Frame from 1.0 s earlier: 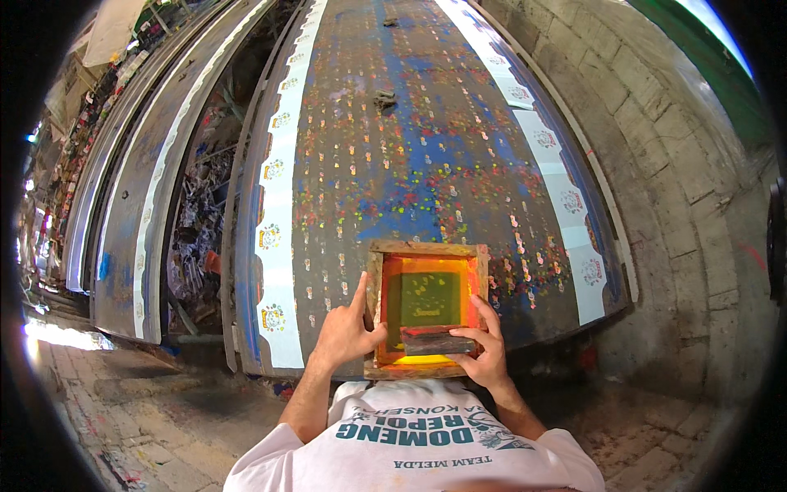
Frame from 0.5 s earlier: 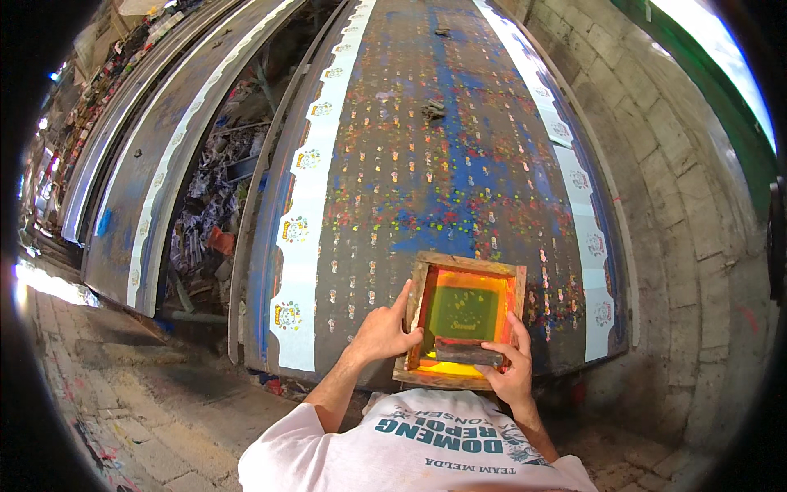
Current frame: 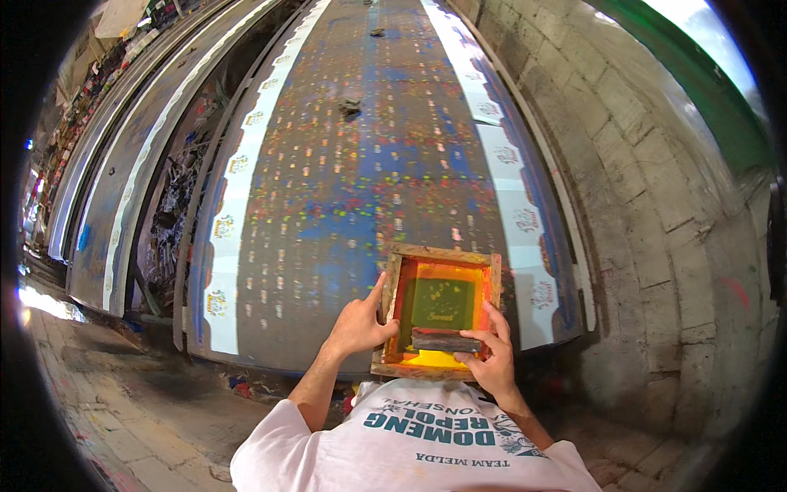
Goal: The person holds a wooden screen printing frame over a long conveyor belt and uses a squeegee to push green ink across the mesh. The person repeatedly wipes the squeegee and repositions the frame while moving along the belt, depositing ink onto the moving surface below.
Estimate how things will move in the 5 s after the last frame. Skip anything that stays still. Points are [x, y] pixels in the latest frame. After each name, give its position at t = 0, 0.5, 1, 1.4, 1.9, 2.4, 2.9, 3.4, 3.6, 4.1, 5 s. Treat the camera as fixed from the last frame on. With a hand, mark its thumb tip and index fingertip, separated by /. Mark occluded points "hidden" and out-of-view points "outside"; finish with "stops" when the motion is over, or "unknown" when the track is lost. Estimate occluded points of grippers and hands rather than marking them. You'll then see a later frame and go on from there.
wooden screen printing frame: [440, 311] [541, 328] [573, 296] [572, 286] [563, 341] [546, 341] [536, 302] [528, 306] [526, 304] [531, 298] [533, 294]
dark ink-stained squeegee: [446, 341] [547, 356] [580, 318] [585, 303] [581, 343] [566, 334] [557, 293] [560, 295] [558, 295] [516, 295] [544, 285]
left hand: [394, 325]/[377, 272] [503, 345]/[485, 294] [542, 309]/[523, 269] [552, 315]/[519, 288] [559, 376]/[521, 380] [549, 371]/[512, 389] [543, 330]/[512, 349] [540, 333]/[509, 352] [540, 331]/[510, 350] [538, 329]/[509, 346] [535, 321]/[507, 343]
right hand: [453, 356]/[461, 337] [548, 366]/[557, 348] [584, 331]/[589, 313] [594, 305]/[594, 291] [590, 334]/[582, 328] [572, 321]/[563, 321] [563, 281]/[555, 281] [565, 281]/[560, 290] [565, 284]/[557, 297] [522, 287]/[512, 299] [550, 272]/[539, 286]

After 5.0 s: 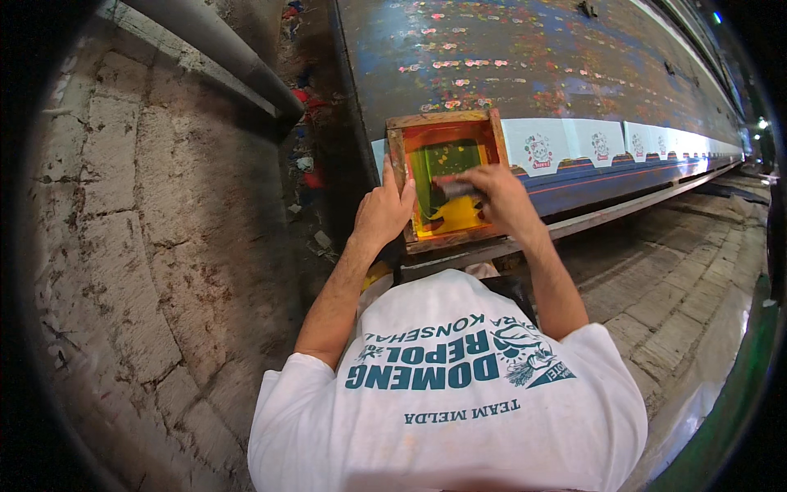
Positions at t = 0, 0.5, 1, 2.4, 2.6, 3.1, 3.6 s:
wooden screen printing frame: [449, 180] [455, 173] [526, 163] [523, 165] [527, 165] [527, 165] [543, 158]
dark ink-stained squeegee: [465, 187] [471, 201] [542, 188] [540, 186] [542, 149] [543, 187] [557, 187]
left hand: [413, 185]/[381, 157] [416, 194]/[383, 146] [492, 179]/[463, 135] [497, 178]/[468, 132] [499, 179]/[466, 135] [501, 180]/[466, 137] [511, 174]/[480, 126]
right hand: [483, 196]/[462, 176] [492, 220]/[471, 193] [553, 210]/[544, 181] [554, 196]/[539, 178] [556, 162]/[542, 142] [561, 200]/[545, 178] [570, 204]/[560, 180]

